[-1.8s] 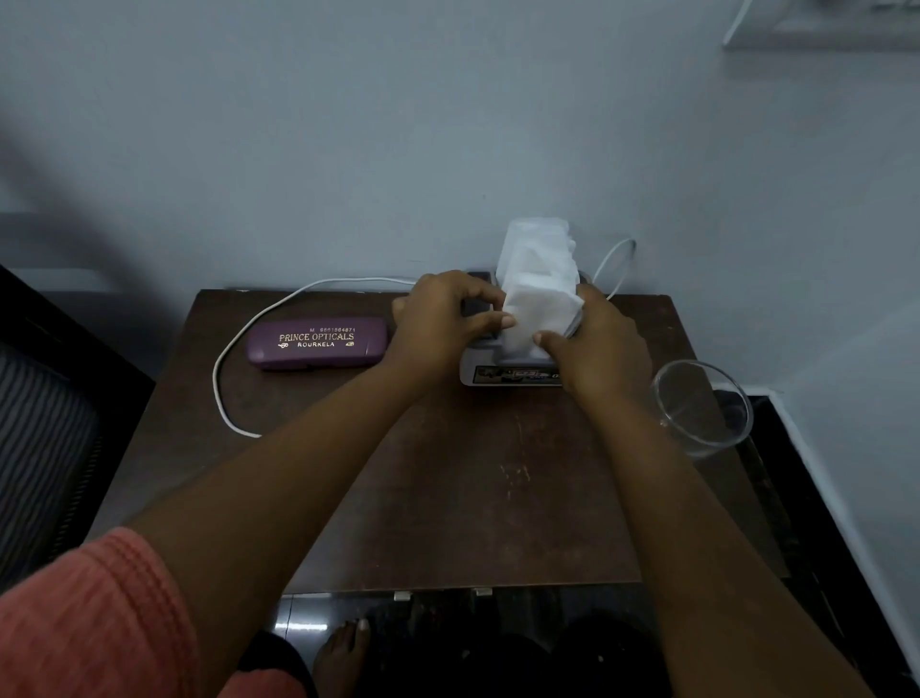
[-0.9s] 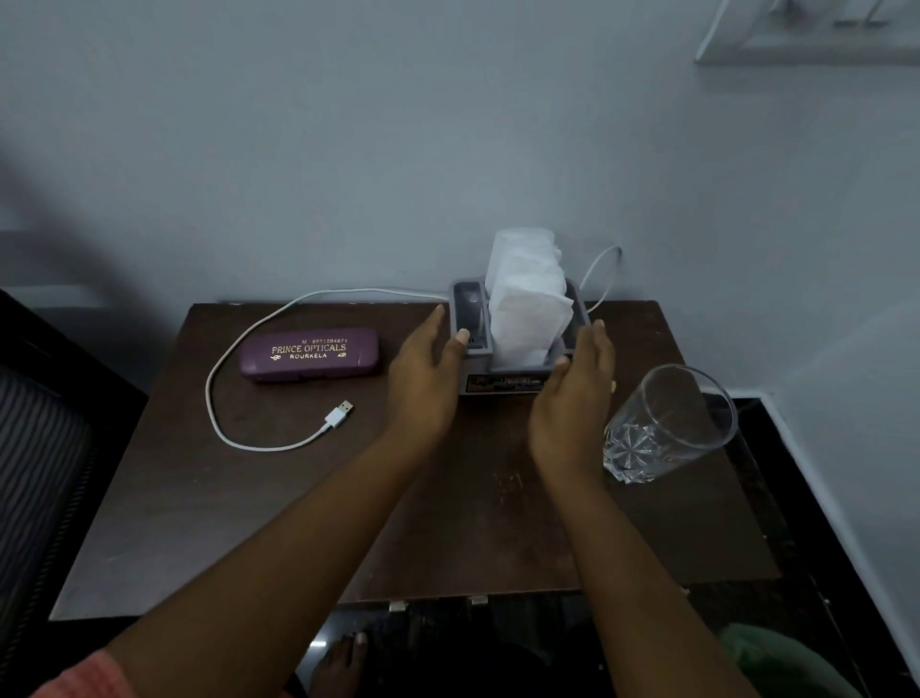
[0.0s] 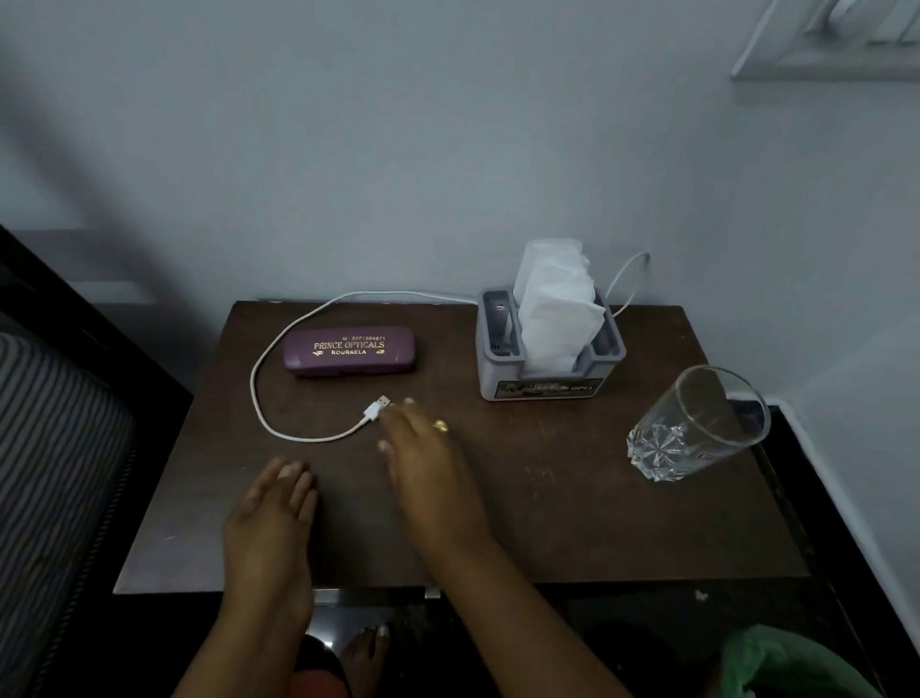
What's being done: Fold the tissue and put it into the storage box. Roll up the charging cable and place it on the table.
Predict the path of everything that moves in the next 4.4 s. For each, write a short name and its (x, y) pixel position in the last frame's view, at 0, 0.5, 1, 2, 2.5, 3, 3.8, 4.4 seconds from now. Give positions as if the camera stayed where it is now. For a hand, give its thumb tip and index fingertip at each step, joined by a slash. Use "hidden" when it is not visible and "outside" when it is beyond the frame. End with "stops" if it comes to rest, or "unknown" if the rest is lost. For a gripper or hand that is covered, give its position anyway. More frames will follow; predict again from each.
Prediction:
white USB charging cable: (325, 305) (297, 314) (279, 142) outside (354, 109) (308, 302) (362, 429) (376, 430)
left hand: (287, 473)/(292, 445) (280, 399)/(289, 384) (247, 322)/(254, 287) unknown
right hand: (390, 446)/(379, 411) (344, 444)/(339, 446) (358, 106)/(333, 98) outside unknown

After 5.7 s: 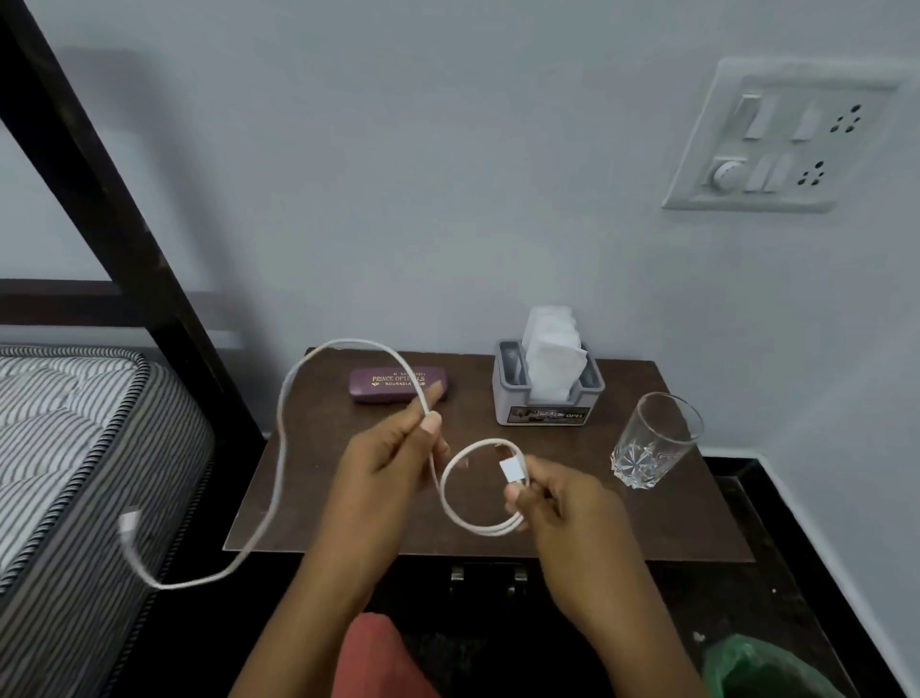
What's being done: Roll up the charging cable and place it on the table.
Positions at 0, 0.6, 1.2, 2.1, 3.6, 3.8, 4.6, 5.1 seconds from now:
white USB charging cable: (444, 482) (445, 456) (439, 487) (427, 488) (439, 494) (434, 504) (438, 497) (446, 492)
left hand: (437, 415)/(461, 411) (446, 435)/(470, 412) (417, 450)/(446, 421) (418, 434)/(454, 435) (426, 457)/(458, 433) (424, 463)/(448, 436) (436, 435)/(452, 408) (416, 485)/(429, 364)
right hand: (509, 484)/(492, 491) (453, 481)/(428, 394) (461, 446)/(448, 433) (447, 478)/(432, 460) (459, 450)/(451, 437) (448, 466)/(440, 468) (461, 467)/(448, 477) (445, 461)/(491, 381)

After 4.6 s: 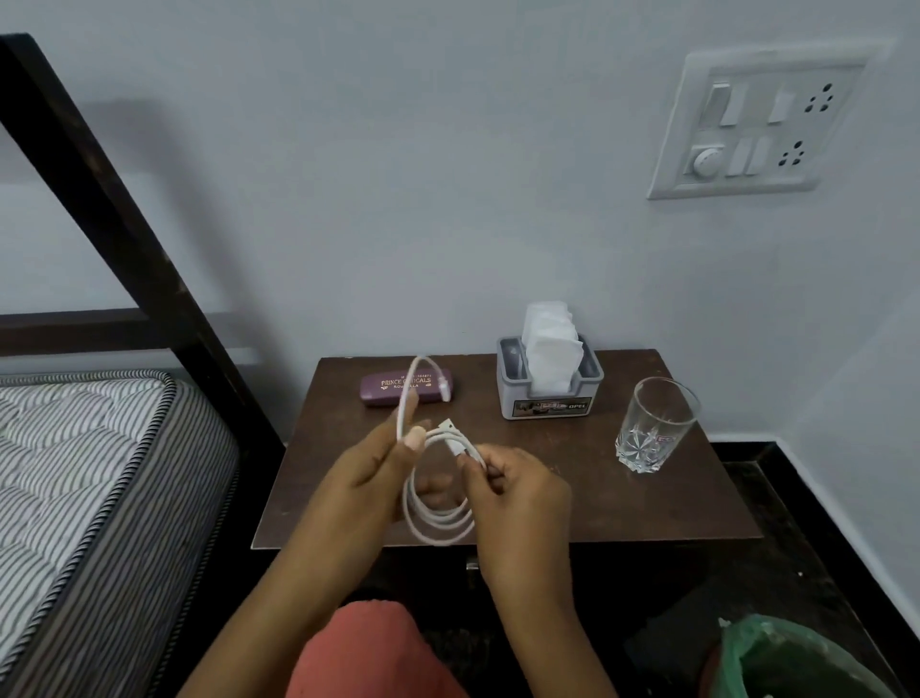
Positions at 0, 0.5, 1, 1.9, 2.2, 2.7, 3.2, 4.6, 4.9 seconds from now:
white USB charging cable: (437, 481) (441, 474) (436, 556) (445, 515) (452, 518) (456, 527) (436, 548) (453, 525) (453, 520)
left hand: (428, 422)/(445, 399) (415, 470)/(419, 359) (431, 445)/(455, 512) (380, 477)/(416, 458) (375, 491)/(403, 477) (395, 525)/(421, 510) (400, 508)/(426, 501) (419, 486)/(447, 506) (420, 492)/(444, 524)
right hand: (459, 454)/(447, 464) (440, 447)/(476, 371) (428, 496)/(406, 495) (448, 463)/(432, 464) (454, 467)/(441, 475) (451, 476)/(438, 479) (463, 493)/(437, 489) (445, 491)/(437, 454) (449, 480)/(461, 485)

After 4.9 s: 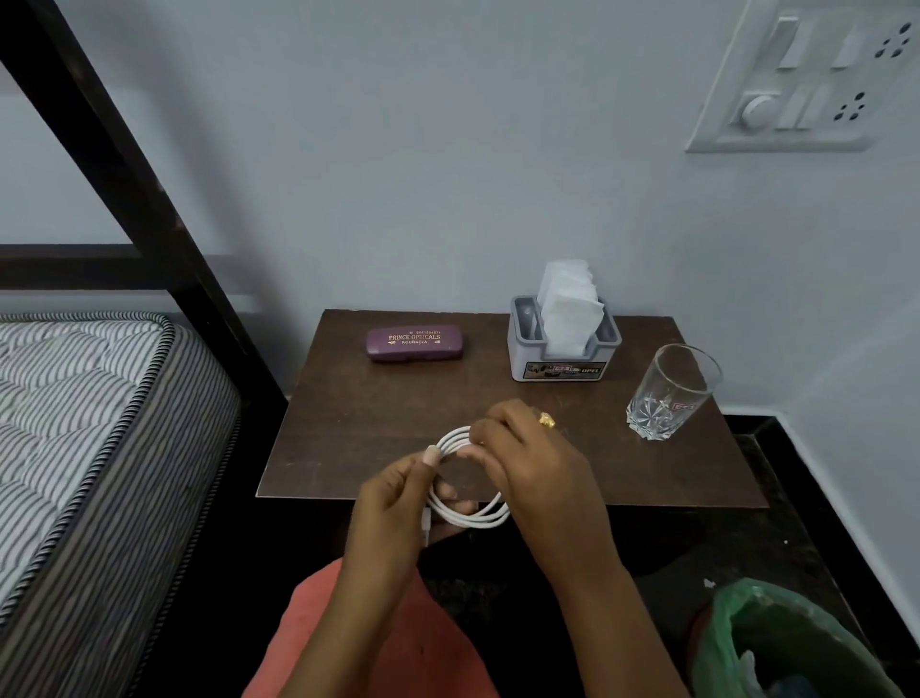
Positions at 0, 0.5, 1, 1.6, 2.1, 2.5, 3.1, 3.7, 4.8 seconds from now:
white USB charging cable: (470, 478) (474, 443) (488, 453) (479, 442) (456, 448) (461, 444) (468, 427) (489, 436) (445, 454)
left hand: (436, 448)/(460, 481) (419, 437)/(430, 474) (447, 447)/(471, 464) (420, 441)/(465, 441) (438, 446)/(458, 433) (449, 442)/(468, 414) (455, 438)/(456, 397) (473, 462)/(488, 436) (427, 452)/(438, 440)
right hand: (467, 437)/(479, 443) (494, 413)/(503, 412) (503, 411)/(509, 420) (501, 408)/(507, 415) (504, 402)/(485, 382) (482, 416)/(472, 396) (492, 406)/(487, 385) (506, 407)/(509, 390) (461, 441)/(471, 414)

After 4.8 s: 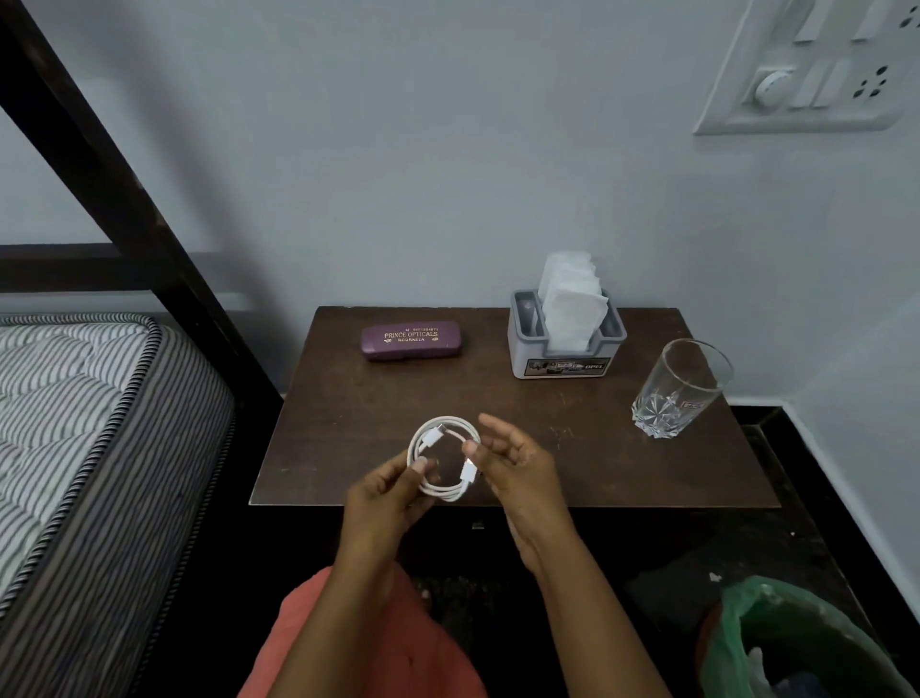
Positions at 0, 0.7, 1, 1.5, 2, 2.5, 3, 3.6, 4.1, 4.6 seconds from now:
white USB charging cable: (444, 458) (427, 422) (417, 422) (417, 421) (417, 425) (419, 431) (418, 429) stops
left hand: (426, 458)/(436, 445) (415, 427)/(411, 411) (406, 435)/(398, 420) (404, 439)/(399, 422) (398, 441)/(403, 421) (397, 433)/(378, 401) (417, 460)/(398, 403) (351, 410)/(338, 369) (360, 378)/(354, 331) (483, 409)/(471, 356)
right hand: (461, 446)/(471, 417) (463, 430)/(461, 410) (451, 423)/(453, 415) (441, 410)/(438, 413) (431, 425)/(442, 409) (445, 420)/(455, 397) (434, 447)/(443, 405) (466, 381)/(490, 349) (454, 365)/(469, 334) (546, 407)/(593, 379)

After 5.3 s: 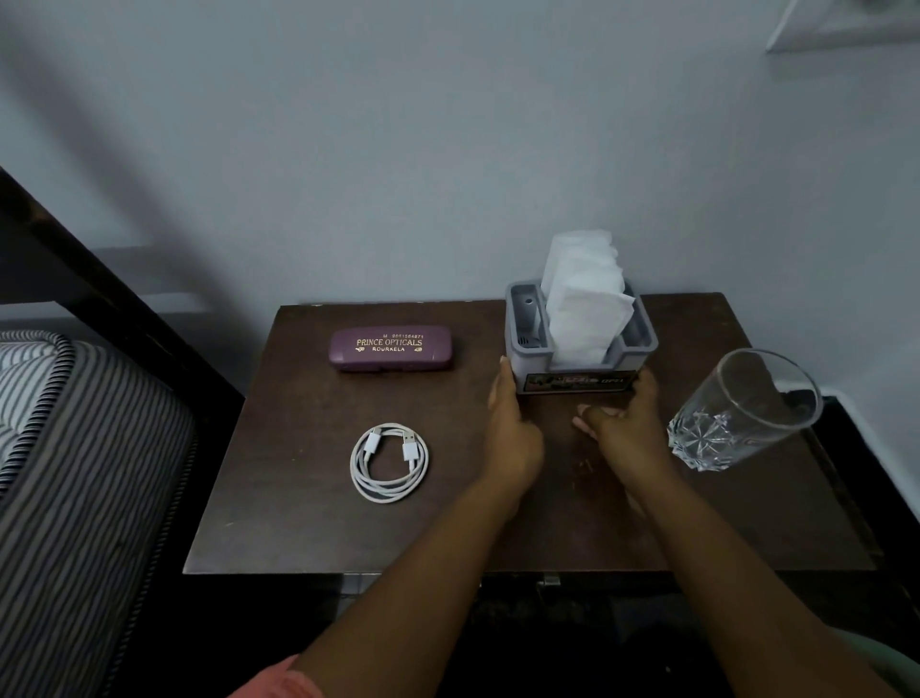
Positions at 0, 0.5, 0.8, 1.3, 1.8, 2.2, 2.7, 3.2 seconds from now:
clear drinking glass: (742, 410) (742, 410) (736, 403) (655, 432) (611, 422) stops
left hand: (518, 435)/(503, 360) (635, 514)/(623, 425) (670, 482)/(667, 406) (604, 518)/(599, 425) (583, 500)/(573, 416) (502, 452)/(488, 375) (509, 440)/(505, 365) (499, 471)/(501, 395)
right hand: (581, 408)/(618, 357) (694, 511)/(751, 477) (689, 458)/(727, 409) (618, 487)/(660, 441) (574, 480)/(622, 428) (665, 454)/(658, 386) (646, 418)/(628, 373) (675, 467)/(671, 414)

